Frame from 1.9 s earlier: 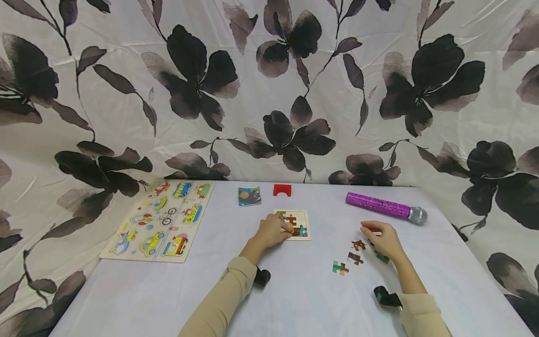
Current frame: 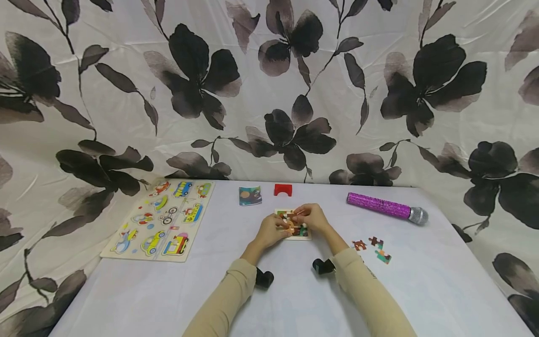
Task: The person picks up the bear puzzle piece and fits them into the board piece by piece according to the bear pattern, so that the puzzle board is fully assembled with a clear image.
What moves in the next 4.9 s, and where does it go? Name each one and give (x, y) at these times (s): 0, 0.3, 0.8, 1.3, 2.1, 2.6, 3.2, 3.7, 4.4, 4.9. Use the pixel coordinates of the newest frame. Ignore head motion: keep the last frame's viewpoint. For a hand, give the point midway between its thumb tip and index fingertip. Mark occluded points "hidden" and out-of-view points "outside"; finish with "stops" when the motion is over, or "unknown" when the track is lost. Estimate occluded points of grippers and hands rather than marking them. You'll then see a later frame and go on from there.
dark brown puzzle piece: (373, 241) (373, 241) (373, 241) (373, 241) (373, 241) (373, 241) (373, 241) (373, 241) (376, 241) (364, 217)
right hand: (286, 215) (285, 216) (286, 216) (287, 218) (286, 221) (284, 219) (287, 227) (344, 222) (370, 241) (356, 216)

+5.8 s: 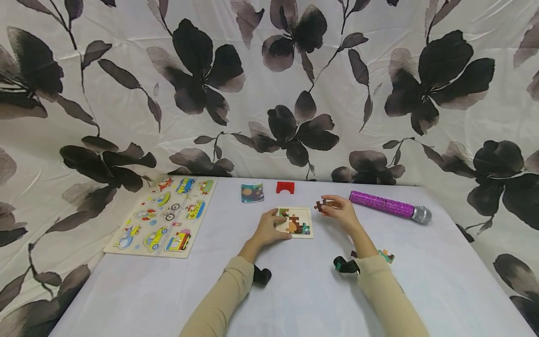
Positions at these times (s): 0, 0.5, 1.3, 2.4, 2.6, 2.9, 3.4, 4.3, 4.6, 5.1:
dark brown puzzle piece: (320, 206) (305, 217) (304, 221) stops
reddish brown bear face puzzle piece: (362, 244) (362, 244) (362, 244) (362, 244) (362, 244) (362, 244) (361, 244) (338, 204) (327, 203) (302, 209)
right hand: (313, 202) (297, 213) (295, 217) (301, 213) (310, 212) (341, 222) (354, 243) (331, 205) (320, 201) (295, 205)

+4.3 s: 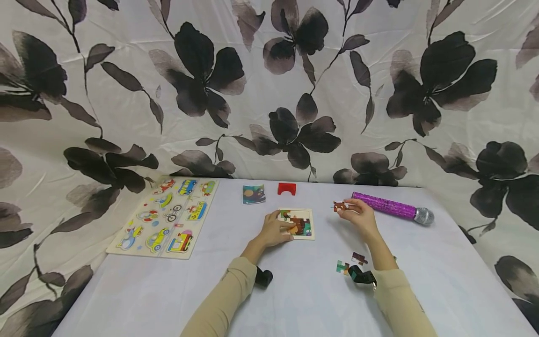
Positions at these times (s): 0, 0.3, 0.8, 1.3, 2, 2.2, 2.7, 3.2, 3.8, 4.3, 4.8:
reddish brown bear face puzzle piece: (339, 206) (328, 205) (303, 210) (298, 213) stops
right hand: (333, 207) (321, 202) (296, 206) (290, 209) (285, 209) stops

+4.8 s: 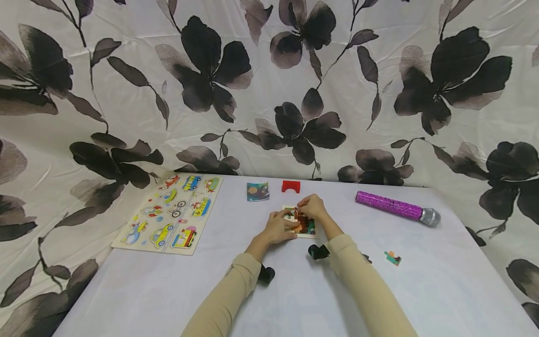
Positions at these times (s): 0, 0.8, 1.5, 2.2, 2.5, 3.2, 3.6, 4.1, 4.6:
teal and orange corner puzzle piece: (393, 257) (393, 257) (393, 257) (393, 257) (393, 257) (394, 235) (379, 209) (359, 203) (336, 202)
right hand: (290, 208) (291, 209) (299, 209) (372, 230) (393, 254) (384, 236) (371, 206) (351, 200) (329, 199)

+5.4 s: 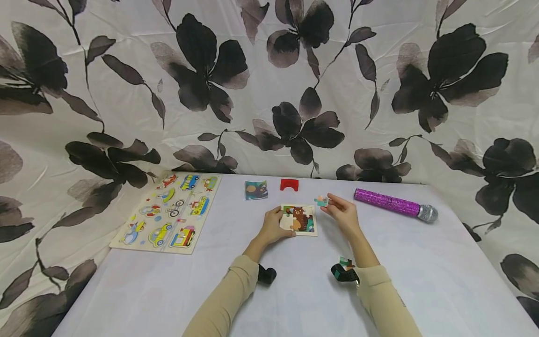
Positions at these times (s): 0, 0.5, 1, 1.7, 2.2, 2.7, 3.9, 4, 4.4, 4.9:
teal and orange corner puzzle piece: (322, 201) (318, 204) (314, 203) (292, 215) (286, 221) (286, 221) (286, 223) stops
right hand: (319, 200) (312, 201) (308, 203) (285, 216) (282, 221) (286, 223) (296, 224) stops

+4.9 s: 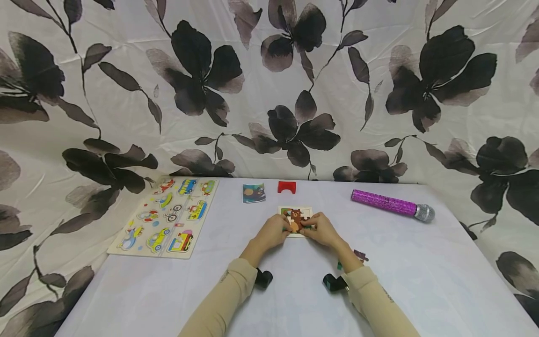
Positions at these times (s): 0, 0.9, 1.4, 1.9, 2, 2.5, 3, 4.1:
dark brown and white puzzle piece: (360, 256) (360, 256) (360, 256) (360, 256) (360, 256) (358, 255) (354, 240) (327, 198)
right hand: (294, 226) (293, 227) (294, 227) (306, 226) (317, 228) (356, 256) (348, 239) (320, 194)

